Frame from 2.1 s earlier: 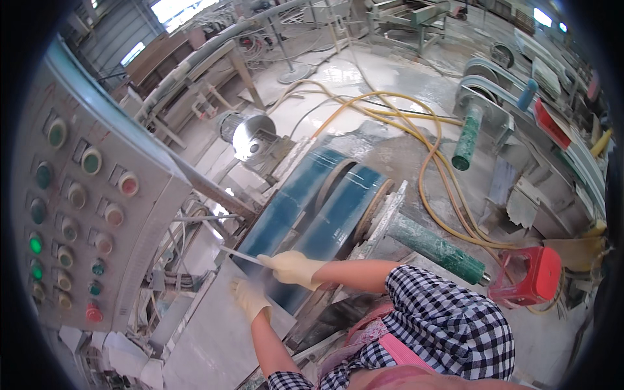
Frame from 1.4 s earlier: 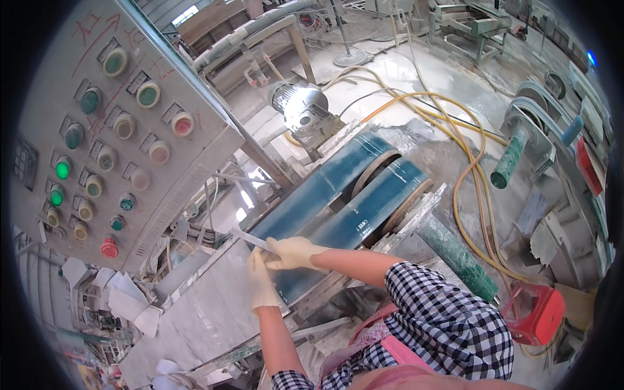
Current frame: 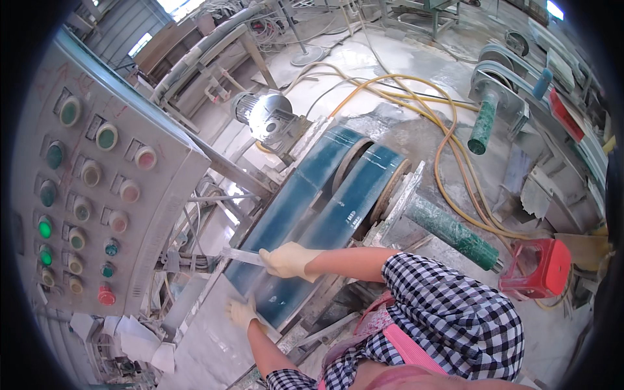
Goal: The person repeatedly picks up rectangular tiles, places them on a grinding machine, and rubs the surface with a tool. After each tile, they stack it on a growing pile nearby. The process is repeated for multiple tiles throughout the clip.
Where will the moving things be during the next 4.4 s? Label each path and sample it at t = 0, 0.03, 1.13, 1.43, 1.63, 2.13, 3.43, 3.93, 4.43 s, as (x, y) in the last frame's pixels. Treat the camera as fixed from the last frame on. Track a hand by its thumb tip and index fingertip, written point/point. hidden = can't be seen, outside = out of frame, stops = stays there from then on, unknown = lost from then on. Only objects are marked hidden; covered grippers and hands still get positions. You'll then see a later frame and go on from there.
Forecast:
bundle of grey marble tiles: (253, 259) (253, 259) (255, 255) (256, 253) (256, 253) (256, 249) (282, 279) (287, 270) (292, 265)
grey marble tile: (240, 312) (240, 311) (248, 295) hidden hidden hidden hidden hidden hidden
left hand: (251, 289)/(229, 292) (252, 292)/(228, 295) (242, 284)/(236, 281) (240, 311)/(218, 317) (239, 311)/(219, 316) (217, 314)/(219, 310) (280, 301)/(261, 296) (253, 311)/(251, 296) (275, 301)/(257, 293)
right hand: (270, 269)/(266, 254) (270, 269)/(266, 254) (271, 260)/(271, 249) (274, 259)/(269, 246) (274, 262)/(270, 246) (269, 258)/(273, 247) (301, 273)/(274, 272) (315, 247)/(303, 208) (325, 240)/(306, 211)

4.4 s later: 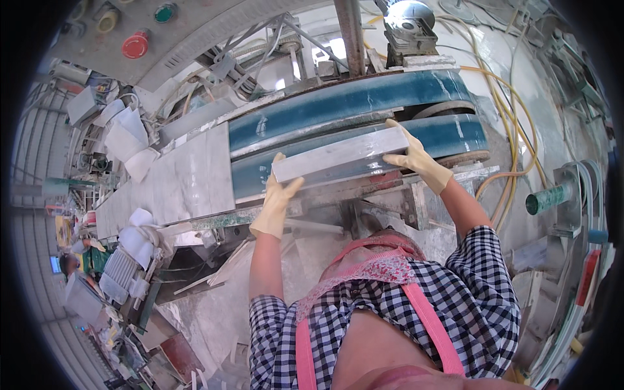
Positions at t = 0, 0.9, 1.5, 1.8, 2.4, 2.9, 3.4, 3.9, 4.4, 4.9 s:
bundle of grey marble tiles: (339, 156) (346, 158) (347, 361) outside (360, 388) (358, 389) (360, 385) (363, 382) (364, 380) (360, 373)
left hand: (297, 176)/(282, 157) (314, 207)/(304, 184) (372, 387)/(364, 380) outside outside outside/(384, 389) outside/(388, 389) outside/(390, 387) (396, 389)/(397, 378) (395, 377)/(396, 374)
right hand: (386, 159)/(389, 121) (394, 144)/(390, 126) (339, 339)/(330, 350) outside outside outside outside/(328, 388) outside/(330, 385) outside/(332, 388) (334, 377)/(329, 372)

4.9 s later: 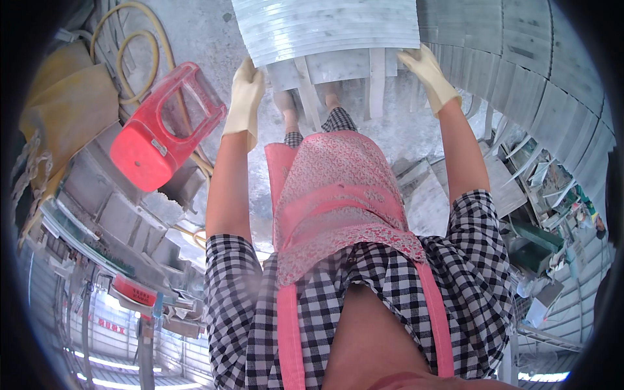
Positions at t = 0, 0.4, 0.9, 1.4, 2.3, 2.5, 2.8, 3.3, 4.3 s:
grey marble tile: (333, 48) (340, 55) (334, 65) (337, 74) (333, 100) (333, 100) (333, 100) (333, 100) hidden
grey marble tile: hidden hidden hidden hidden hidden hidden (345, 63) (331, 64) (343, 89)
left hand: (259, 64)/(256, 56) (262, 71)/(259, 69) (250, 74)/(246, 72) (272, 80)/(265, 84) (260, 170)/(261, 166) (273, 128)/(268, 117) (287, 80)/(277, 66) (257, 83)/(258, 77) (267, 100)/(260, 101)
right hand: (396, 52)/(399, 40) (392, 51)/(400, 48) (396, 58)/(411, 65) (385, 59)/(401, 71) (414, 113)/(418, 118) (423, 82)/(431, 73) (404, 63)/(406, 50) (405, 65)/(411, 52) (411, 85)/(417, 79)

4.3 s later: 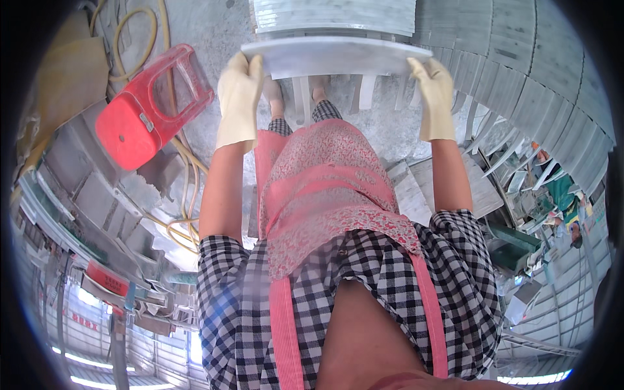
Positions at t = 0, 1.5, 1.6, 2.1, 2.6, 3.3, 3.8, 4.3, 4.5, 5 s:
grey marble tile: (337, 55) (325, 68) (325, 68) (325, 68) (330, 56) (381, 73) stops
left hand: (259, 56)/(250, 60) (254, 33)/(253, 36) (254, 33)/(251, 34) (302, 95)/(312, 98) (304, 78)/(313, 80) (216, 123)/(217, 122) (209, 105)/(209, 106) (250, 58)/(248, 55) (287, 54)/(285, 48) (330, 45)/(324, 41)
right hand: (407, 59)/(412, 56) (398, 31)/(396, 32) (394, 39)/(396, 33) (360, 82)/(348, 82) (350, 68)/(343, 81) (386, 142)/(381, 144) (382, 129)/(381, 126) (344, 173)/(342, 170) (332, 187)/(329, 185) (324, 180)/(319, 175)

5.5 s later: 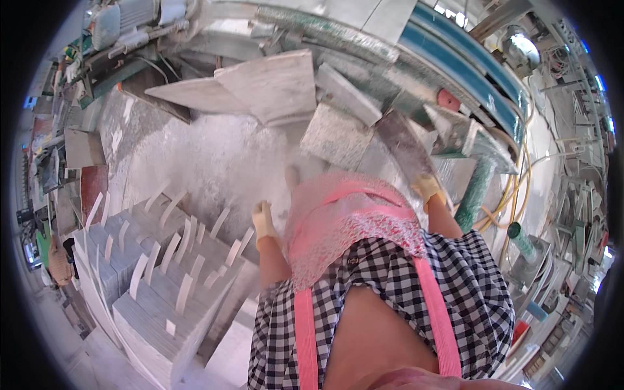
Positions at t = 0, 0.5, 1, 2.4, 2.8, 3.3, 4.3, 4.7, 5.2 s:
bundle of grey marble tiles: hidden hidden (414, 43) (414, 43) (423, 45) (421, 22) (433, 32) (413, 24) (408, 18)
grey marble tile: hidden hidden hidden (362, 8) (362, 8) (362, 8) (405, 29) (399, 13) hidden
grey marble tile: hidden hidden hidden hidden hidden hidden hidden (364, 9) (372, 24)
left hand: (265, 203)/(267, 205) (242, 217)/(243, 219) (284, 131)/(287, 130) (383, 36)/(377, 21) (392, 38)/(386, 22) (393, 40)/(389, 24) (418, 28)/(405, 12) (401, 3)/(392, 5) (392, 24)/(380, 3)
right hand: (408, 181)/(410, 181) (386, 146)/(386, 148) (404, 215)/(407, 214) (442, 48)/(448, 47) (435, 32)/(438, 36) (420, 37)/(424, 31) (439, 44)/(440, 40) (421, 33)/(421, 32) (410, 39)/(421, 31)

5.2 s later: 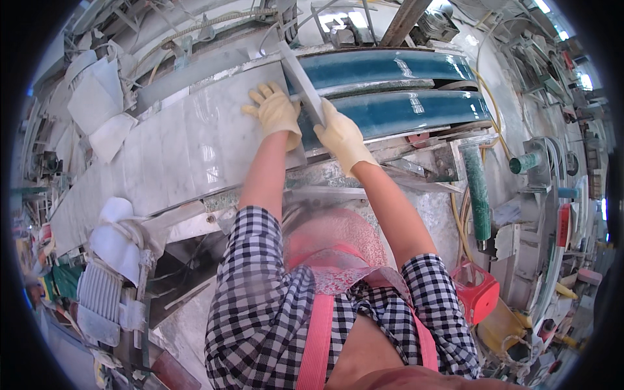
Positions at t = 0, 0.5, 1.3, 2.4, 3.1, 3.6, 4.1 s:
bundle of grey marble tiles: (305, 90) (301, 99) (283, 97) (291, 100) (302, 103) (306, 110) (314, 108)
grey marble tile: (275, 117) (252, 113) hidden hidden hidden hidden hidden
grey marble tile: hidden hidden hidden (219, 135) (291, 111) hidden hidden
left hand: (294, 103)/(270, 84) (248, 97)/(242, 92) (266, 114)/(239, 97) (235, 123)/(208, 114) (273, 91)/(277, 90) (212, 128)/(190, 122) (192, 125)/(191, 122)
right hand: (316, 127)/(326, 100) (321, 127)/(324, 100) (302, 121)/(312, 107) (308, 117)/(320, 99) (305, 114)/(324, 90) (314, 118)/(331, 90) (318, 120)/(335, 92)

